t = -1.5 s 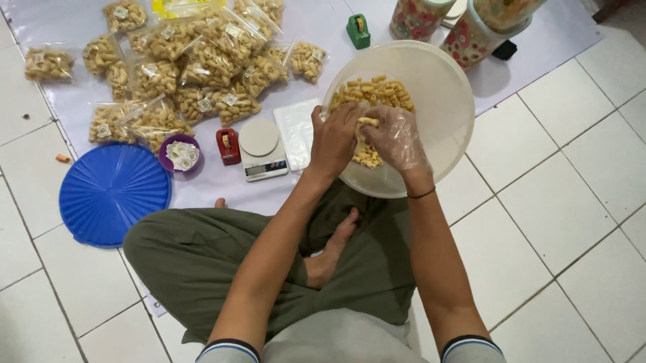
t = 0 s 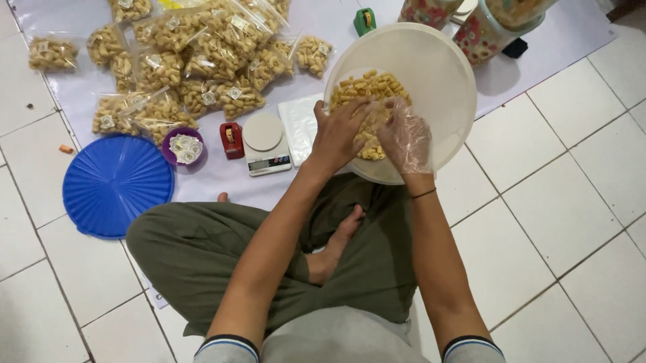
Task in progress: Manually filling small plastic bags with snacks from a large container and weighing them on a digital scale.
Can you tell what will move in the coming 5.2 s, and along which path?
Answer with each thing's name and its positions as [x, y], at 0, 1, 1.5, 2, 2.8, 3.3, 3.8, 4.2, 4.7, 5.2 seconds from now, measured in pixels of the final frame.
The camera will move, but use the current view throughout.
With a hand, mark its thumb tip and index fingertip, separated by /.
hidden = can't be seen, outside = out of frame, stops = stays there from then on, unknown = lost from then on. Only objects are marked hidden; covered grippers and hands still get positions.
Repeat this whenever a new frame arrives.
large translucent plastic container: [401, 104] [408, 112] [406, 117] [406, 112] [402, 107] [400, 108] [403, 110] [408, 120] [409, 114] [412, 116]
left hand: [359, 138]/[372, 107] [357, 139]/[375, 114] [352, 136]/[368, 112] [355, 136]/[370, 109] [362, 146]/[368, 110] [353, 139]/[368, 125] [353, 136]/[370, 119] [350, 140]/[373, 112] stops
right hand: [384, 124]/[389, 109] [387, 124]/[389, 104] [388, 172]/[393, 158] [395, 144]/[392, 127] [378, 134]/[366, 112] [398, 123]/[406, 123] [384, 140]/[378, 124] [377, 153]/[382, 140] [397, 137]/[397, 122] [370, 140]/[379, 115]

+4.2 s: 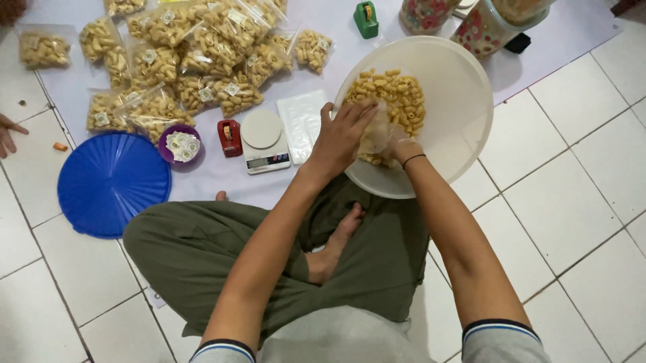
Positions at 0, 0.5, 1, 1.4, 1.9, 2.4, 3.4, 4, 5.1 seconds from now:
large translucent plastic container: [413, 116] [414, 110] [418, 112] [414, 106] [414, 105] [409, 103] [407, 131] [418, 120] [415, 131]
small clear plastic snack bag: [374, 130] [380, 127] [381, 132] [378, 133] [379, 131] [384, 134] [385, 139] [380, 133] [381, 131]
left hand: [354, 136]/[378, 107] [356, 135]/[381, 105] [359, 138]/[380, 103] [362, 138]/[381, 105] [360, 137]/[379, 106] [359, 136]/[375, 124] [340, 160]/[327, 134] [369, 138]/[371, 127] [377, 127]/[365, 116]
right hand: [381, 149]/[386, 135] [402, 134]/[402, 118] [374, 138]/[384, 111] [379, 134]/[385, 113] [380, 128]/[394, 104] [416, 123]/[418, 127] [408, 149]/[409, 147] [384, 152]/[385, 152] [390, 106]/[392, 102]

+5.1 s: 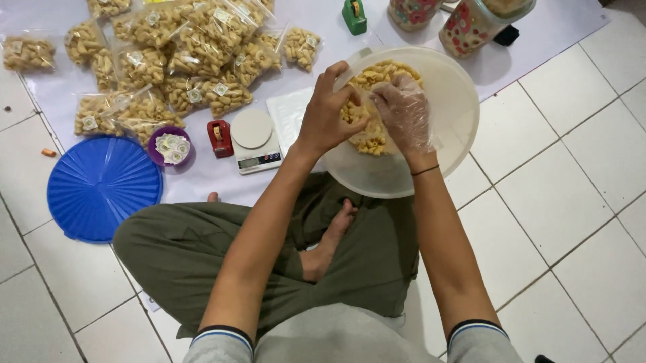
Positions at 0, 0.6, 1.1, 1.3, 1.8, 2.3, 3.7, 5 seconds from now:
right hand: [376, 97]/[378, 93] [391, 142]/[376, 111] [380, 151]/[374, 150] [386, 153]/[384, 151] [380, 124]/[379, 114] [387, 110]/[383, 95] [373, 130]/[369, 123] [385, 128]/[387, 130]

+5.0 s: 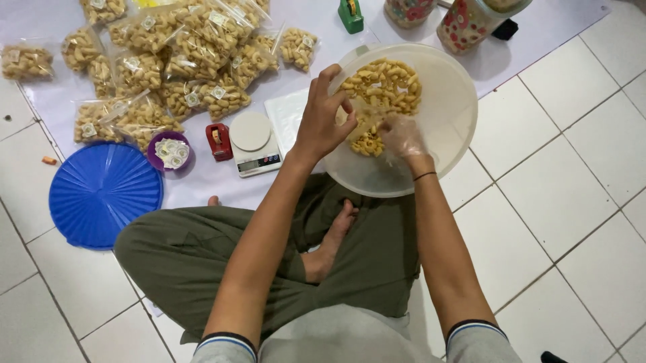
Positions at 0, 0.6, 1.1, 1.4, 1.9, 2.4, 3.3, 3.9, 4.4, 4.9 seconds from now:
left hand: [353, 116]/[344, 116] [350, 118]/[342, 118] [352, 113]/[344, 115] [351, 112]/[344, 114] [354, 113]/[346, 115] [353, 112]/[346, 114] [349, 114]/[342, 116] [345, 116]/[339, 117] [348, 118]/[341, 116] [344, 105]/[336, 104]
right hand: [383, 130]/[385, 131] [374, 158]/[377, 150] [373, 122]/[365, 112] [361, 120]/[360, 104] [351, 117]/[358, 110] [354, 117]/[351, 106] [383, 138]/[382, 136] [381, 145]/[384, 141] [363, 108]/[360, 111] [356, 126]/[352, 103]

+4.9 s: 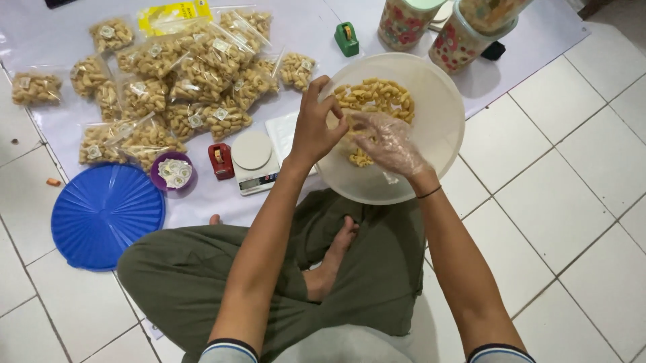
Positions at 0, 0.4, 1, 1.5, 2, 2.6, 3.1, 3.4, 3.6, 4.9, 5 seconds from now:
large translucent plastic container: [390, 128] [381, 118] [377, 92] [369, 87] stops
small clear plastic snack bag: [357, 140] [363, 129] [382, 110] [272, 153] [251, 156] [246, 160] [258, 158] [257, 163] [254, 168] [247, 159] [247, 159]
left hand: [345, 120]/[337, 118] [335, 96]/[340, 94] [330, 88]/[313, 55] [233, 136]/[243, 108] [229, 145]/[227, 138] [224, 155]/[227, 150] [279, 193]/[256, 163] [260, 188]/[258, 188] [269, 193]/[266, 192] [179, 162]/[184, 162] [205, 154]/[207, 150]
right hand: [357, 139]/[352, 117] [371, 134]/[372, 137] [399, 88]/[397, 90] [291, 124]/[288, 124] [246, 138]/[253, 141] [250, 138]/[247, 142] [289, 174]/[280, 171] [279, 174]/[269, 172] [282, 174]/[272, 171] [333, 137]/[326, 131] [374, 100]/[367, 95]

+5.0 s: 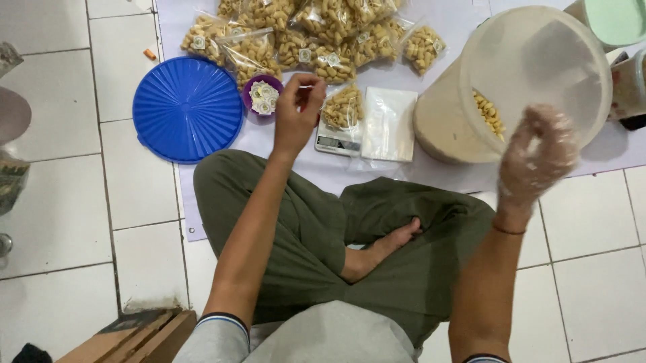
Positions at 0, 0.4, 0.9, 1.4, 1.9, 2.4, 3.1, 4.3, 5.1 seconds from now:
large translucent plastic container: [515, 89] [494, 121] [495, 157] [517, 146] [506, 100] [499, 95] stops
handful of yellow snack pieces: hidden hidden hidden [464, 160] [493, 134] [410, 134] [358, 163] hidden hidden
left hand: [323, 88]/[324, 85] [447, 131]/[425, 88] [422, 152]/[432, 124] [444, 142]/[468, 102] [457, 97]/[441, 55] [388, 185]/[393, 174] [343, 169]/[354, 148] [340, 163]/[350, 154] [260, 103]/[261, 86]
right hand: [530, 115]/[532, 108] [426, 174]/[441, 149] [444, 156]/[449, 137] [461, 155]/[453, 152] [494, 123]/[489, 120] [413, 120]/[404, 119] [358, 159]/[352, 152] [369, 157]/[379, 144] [423, 154]/[424, 142]

